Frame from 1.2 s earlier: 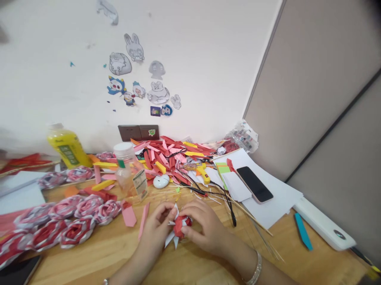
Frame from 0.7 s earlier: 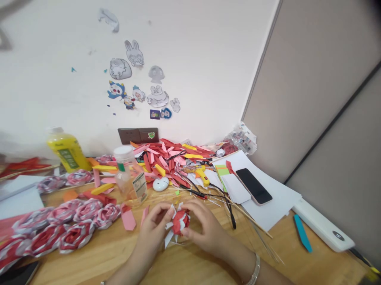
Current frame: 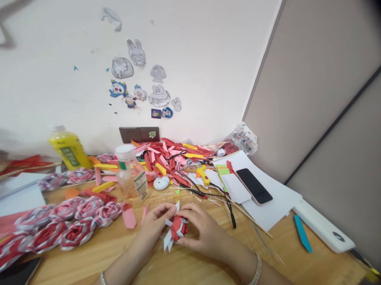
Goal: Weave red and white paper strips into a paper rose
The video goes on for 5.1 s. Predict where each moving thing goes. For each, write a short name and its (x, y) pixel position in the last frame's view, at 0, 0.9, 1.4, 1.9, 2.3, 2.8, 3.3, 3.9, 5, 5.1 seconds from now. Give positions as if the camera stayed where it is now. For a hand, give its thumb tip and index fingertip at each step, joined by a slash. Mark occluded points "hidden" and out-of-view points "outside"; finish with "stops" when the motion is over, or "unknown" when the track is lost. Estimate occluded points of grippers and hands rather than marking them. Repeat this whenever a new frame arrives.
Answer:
red and white woven paper rose: (178, 228) (176, 229) (171, 228) (177, 227) (176, 229) (175, 217) (174, 225) (175, 228) (186, 223) (183, 227)
left hand: (179, 208)/(177, 213) (179, 207)/(177, 211) (170, 202)/(171, 198) (178, 208)/(175, 213) (178, 208)/(173, 214) (173, 202)/(173, 203) unknown
right hand: (177, 245)/(173, 217) (175, 248)/(175, 214) (173, 245)/(171, 216) (180, 242)/(171, 219) (180, 242)/(172, 222) (182, 224)/(179, 204) (179, 236)/(173, 215) (180, 239)/(172, 222) (192, 208)/(188, 206) (190, 213)/(184, 210)

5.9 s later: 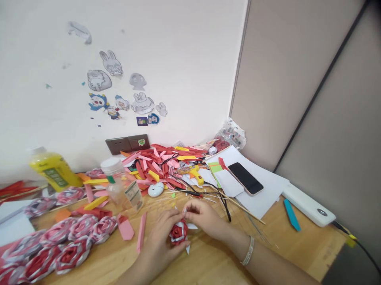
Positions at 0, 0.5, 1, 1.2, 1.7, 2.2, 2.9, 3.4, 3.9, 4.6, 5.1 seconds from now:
red and white woven paper rose: (179, 232) (180, 231) (182, 229) (184, 228) (183, 226) (185, 228) (183, 221) (187, 218) (187, 218) (181, 207) (177, 213)
left hand: (187, 241)/(187, 217) (188, 238)/(187, 222) (186, 235)/(187, 218) (185, 232)/(188, 218) (186, 232)/(186, 212) (186, 230)/(189, 217) (185, 229)/(184, 212) (182, 226)/(178, 204) (178, 214)/(177, 215) (173, 212)/(171, 212) (182, 220)/(176, 206)
right hand: (183, 215)/(183, 215) (183, 214)/(184, 212) (183, 212)/(185, 211) (184, 211)/(186, 210) (184, 209)/(186, 208) (184, 211)/(186, 210) (188, 207)/(188, 207) (189, 204)/(188, 204) (187, 204)/(185, 201) (188, 199)/(188, 202) (190, 199)/(185, 202)

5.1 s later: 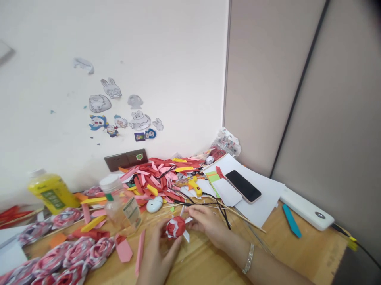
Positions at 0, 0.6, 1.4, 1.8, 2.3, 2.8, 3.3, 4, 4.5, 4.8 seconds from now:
red and white woven paper rose: (176, 227) (179, 237) (184, 243) (184, 246) (186, 251) (184, 260) (179, 264) (180, 264) (184, 263) (185, 248)
left hand: (182, 235)/(175, 220) (184, 246)/(175, 224) (185, 259)/(182, 221) (188, 259)/(185, 228) (184, 241)/(185, 236) (183, 238)/(181, 249) (179, 243)/(181, 255) (176, 246)/(180, 255) (181, 245)/(182, 255) (188, 264)/(188, 233)
right hand: (188, 211)/(184, 215) (182, 224)/(184, 218) (184, 225)/(184, 223) (184, 228)/(186, 226) (185, 234)/(186, 233) (186, 242)/(182, 243) (184, 247)/(179, 248) (184, 249)/(180, 252) (184, 247)/(189, 254) (187, 231)/(185, 237)

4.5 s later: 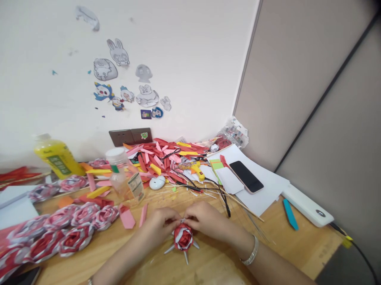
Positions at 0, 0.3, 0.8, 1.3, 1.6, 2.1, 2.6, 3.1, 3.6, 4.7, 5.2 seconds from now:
red and white woven paper rose: (183, 237) (184, 224) (181, 217) (181, 215) (180, 212) (179, 214) (179, 216) (179, 216) (185, 218) (183, 229) (185, 233)
left hand: (181, 221)/(182, 230) (187, 238)/(188, 212) (181, 222)/(183, 208) (177, 221)/(181, 205) (181, 222)/(179, 202) (181, 220)/(177, 206) (183, 221)/(177, 207) (184, 223)/(182, 206) (185, 229)/(185, 204) (183, 213)/(182, 216) (186, 218)/(177, 224)
right hand: (183, 223)/(188, 230) (187, 210)/(184, 214) (186, 207)/(179, 208) (185, 206)/(180, 207) (184, 203)/(182, 205) (183, 205)/(183, 208) (184, 207)/(182, 209) (190, 209)/(181, 205) (183, 206)/(183, 205) (182, 214)/(184, 211) (182, 219)/(185, 219)

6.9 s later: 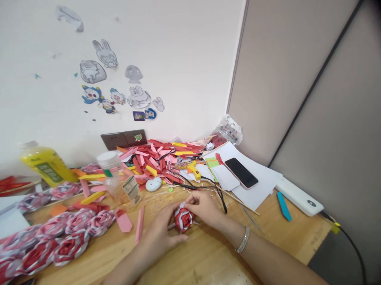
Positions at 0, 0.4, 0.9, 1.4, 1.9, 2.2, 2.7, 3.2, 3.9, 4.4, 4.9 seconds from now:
red and white woven paper rose: (183, 219) (185, 221) (182, 217) (180, 212) (175, 208) (176, 209) (175, 209) (187, 215) (182, 221) stops
left hand: (186, 233)/(186, 206) (184, 227)/(188, 205) (183, 223)/(185, 209) (181, 218)/(182, 203) (177, 214)/(177, 200) (178, 215)/(178, 201) (177, 215)/(175, 197) (183, 226)/(185, 211) (189, 232)/(185, 203) (188, 229)/(185, 209) (183, 226)/(185, 208)
right hand: (182, 206)/(183, 207) (186, 207)/(185, 211) (184, 204)/(179, 209) (187, 195)/(180, 191) (186, 193)/(178, 196) (187, 194)/(179, 198) (182, 202)/(182, 199) (184, 200)/(186, 198) (182, 207)/(185, 206) (183, 208)/(185, 208) (186, 206)/(184, 209)

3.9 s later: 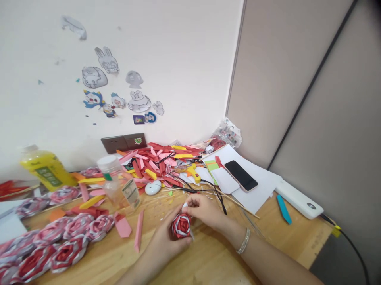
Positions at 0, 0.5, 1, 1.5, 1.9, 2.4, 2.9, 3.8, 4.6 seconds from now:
red and white woven paper rose: (182, 226) (179, 225) (180, 223) (182, 223) (182, 222) (180, 220) (182, 222) (173, 218) (172, 229)
left hand: (189, 236)/(184, 207) (187, 233)/(185, 212) (183, 230)/(185, 212) (183, 230)/(185, 210) (182, 230)/(185, 214) (183, 228)/(183, 212) (182, 229)/(185, 215) (179, 222)/(178, 207) (179, 226)/(178, 223)
right hand: (181, 210)/(185, 209) (183, 212)/(185, 212) (186, 210)/(184, 213) (185, 210)/(183, 214) (185, 209)/(179, 213) (186, 211)/(177, 210) (187, 211)/(180, 212) (183, 215)/(174, 209) (181, 210)/(178, 208)

